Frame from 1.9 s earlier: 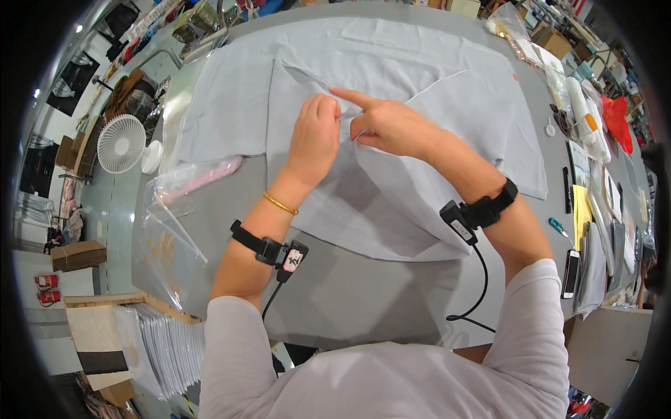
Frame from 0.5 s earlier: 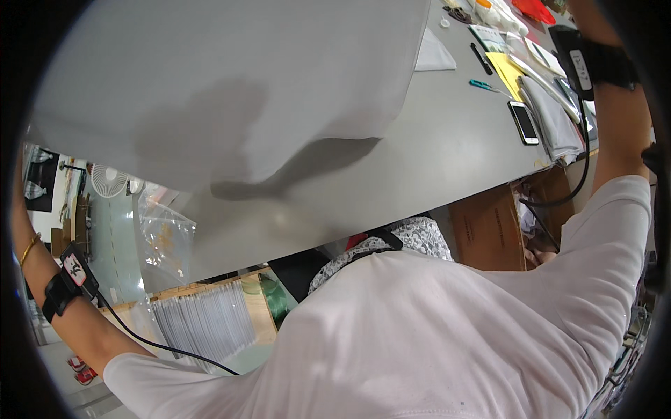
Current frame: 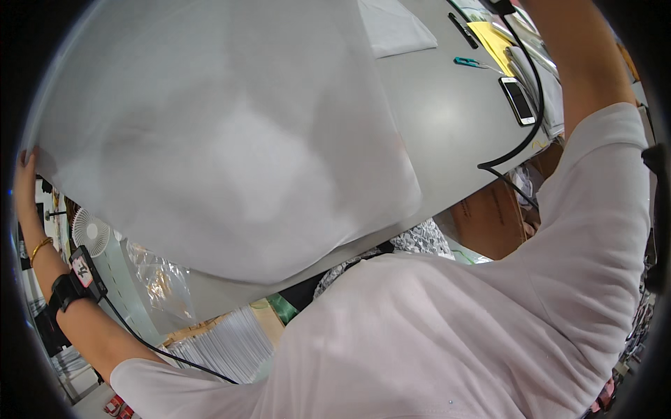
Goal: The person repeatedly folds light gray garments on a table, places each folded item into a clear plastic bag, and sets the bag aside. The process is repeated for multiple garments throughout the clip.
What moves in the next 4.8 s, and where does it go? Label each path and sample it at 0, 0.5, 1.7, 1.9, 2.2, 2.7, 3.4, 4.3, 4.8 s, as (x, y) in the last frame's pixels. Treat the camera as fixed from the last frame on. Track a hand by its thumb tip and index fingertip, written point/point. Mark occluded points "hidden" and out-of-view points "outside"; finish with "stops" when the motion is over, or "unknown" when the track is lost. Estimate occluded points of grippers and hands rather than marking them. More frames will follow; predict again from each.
light gray cloth: hidden hidden (304, 178) (369, 116) (303, 80) (290, 131) (308, 195) (305, 175) (292, 137)

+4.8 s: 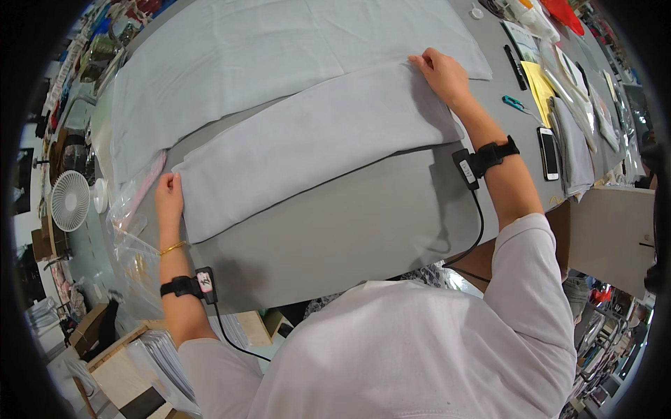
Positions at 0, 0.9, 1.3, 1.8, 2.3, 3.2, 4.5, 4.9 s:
light gray cloth: (315, 136) (340, 181) (369, 193) (384, 200) (405, 195) (411, 189) (392, 202) (394, 200)
left hand: (175, 173)/(172, 180) (213, 195)/(207, 181) (186, 270)/(186, 269) (363, 163)/(366, 155) (355, 160)/(360, 150) (407, 140)/(413, 124) (275, 224)/(279, 219) (314, 182)/(306, 179)
right hand: (411, 62)/(428, 65) (456, 110)/(458, 97) (501, 192)/(503, 187) (459, 132)/(468, 129) (478, 149)/(483, 147) (470, 141)/(476, 141) (452, 204)/(455, 204) (476, 144)/(481, 143)

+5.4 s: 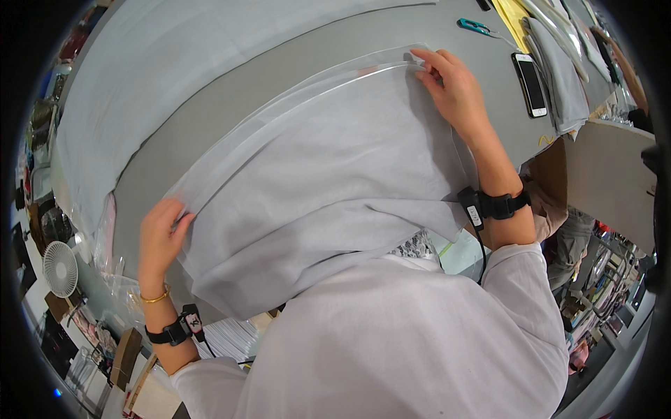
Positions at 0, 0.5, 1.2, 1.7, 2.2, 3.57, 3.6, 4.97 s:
light gray cloth: (325, 173) (319, 190) (324, 179) (325, 176) (314, 193) (311, 161) (307, 165) hidden
left hand: (189, 214)/(180, 210) (182, 250)/(179, 241) (191, 236)/(188, 230) (205, 224)/(199, 219) (192, 244)/(187, 235) (180, 197)/(167, 193) (178, 200)/(165, 196) unknown
right hand: (420, 76)/(414, 60) (440, 80)/(439, 76) (448, 72)/(442, 64) (453, 63)/(448, 57) (483, 248)/(481, 251) (426, 43)/(429, 33) (426, 42)/(430, 34) unknown

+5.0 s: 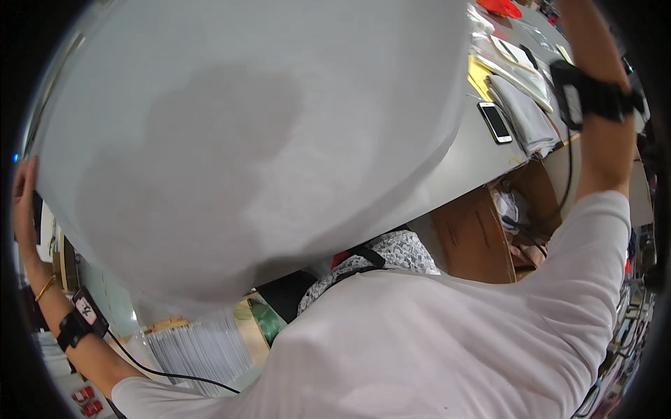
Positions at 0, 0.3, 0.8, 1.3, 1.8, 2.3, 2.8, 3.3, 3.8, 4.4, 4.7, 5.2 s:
light gray cloth: hidden (279, 177) (265, 209) (280, 248) (265, 209) (258, 220) (243, 180) (263, 228) (223, 246) (167, 269) stops
clear plastic bag with gold print: (138, 309) (138, 309) (138, 309) (138, 309) (138, 309) (138, 309) (138, 309) (138, 309) (138, 309) (139, 309) (144, 295) (143, 314)

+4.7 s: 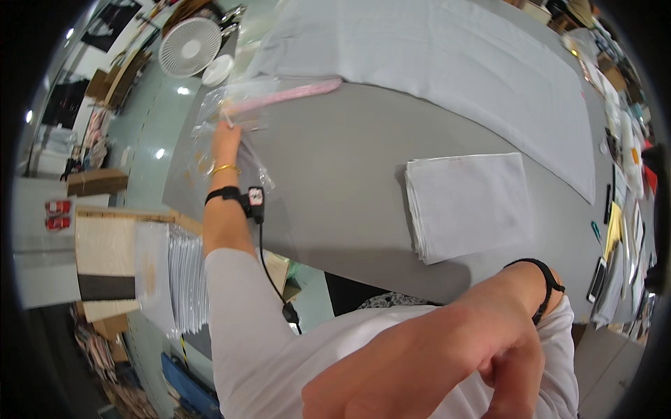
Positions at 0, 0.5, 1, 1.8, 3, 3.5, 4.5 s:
light gray cloth: (467, 206) (467, 206) (467, 206) (473, 207) (429, 200) (418, 186) (396, 184)
clear plastic bag with gold print: (229, 152) (297, 202) (457, 320) (428, 125) (427, 191) (419, 181) (396, 184)
left hand: (238, 125)/(228, 127) (314, 190)/(323, 181) (358, 250)/(364, 236) (423, 179)/(417, 145) (426, 282)/(444, 257) (424, 272)/(431, 241) (373, 257)/(372, 252)
right hand: outside (373, 242)/(366, 232) (511, 279)/(527, 276) (452, 197)/(475, 167) (434, 236)/(420, 205) (412, 225)/(397, 197) (435, 208)/(435, 172)

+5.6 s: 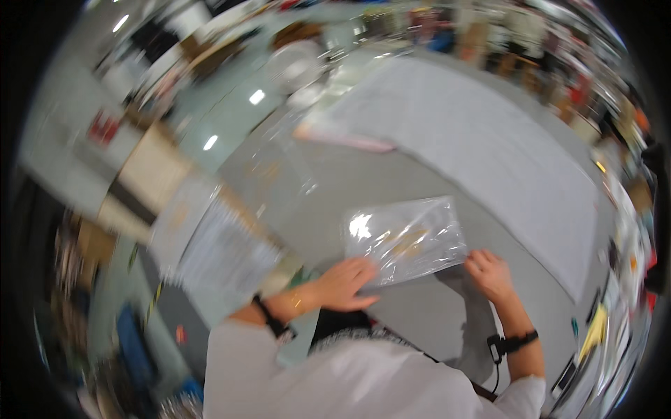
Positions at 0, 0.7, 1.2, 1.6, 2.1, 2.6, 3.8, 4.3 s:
light gray cloth: (404, 239) (166, 221) (160, 225) (152, 228) (177, 215) (177, 215) (177, 215) hidden
clear plastic bag with gold print: (404, 239) (166, 221) (160, 225) (152, 228) (177, 215) (177, 215) (177, 215) hidden
light gray cloth: (482, 147) (482, 147) (482, 147) (482, 147) (482, 147) (503, 165) (486, 209) (429, 238)
left hand: (375, 294)/(377, 272) (164, 242)/(169, 230) (164, 243)/(183, 233) (163, 247)/(188, 244) (208, 261)/(223, 277) (434, 181)/(434, 204) (328, 129)/(330, 127) (272, 64)/(265, 60)
right hand: (469, 270)/(466, 263) (367, 249)/(369, 246) (212, 206)/(222, 187) (201, 211)/(204, 189) (382, 240)/(387, 225) (548, 228)/(545, 231) (541, 406)/(542, 402) (539, 341)/(540, 338)

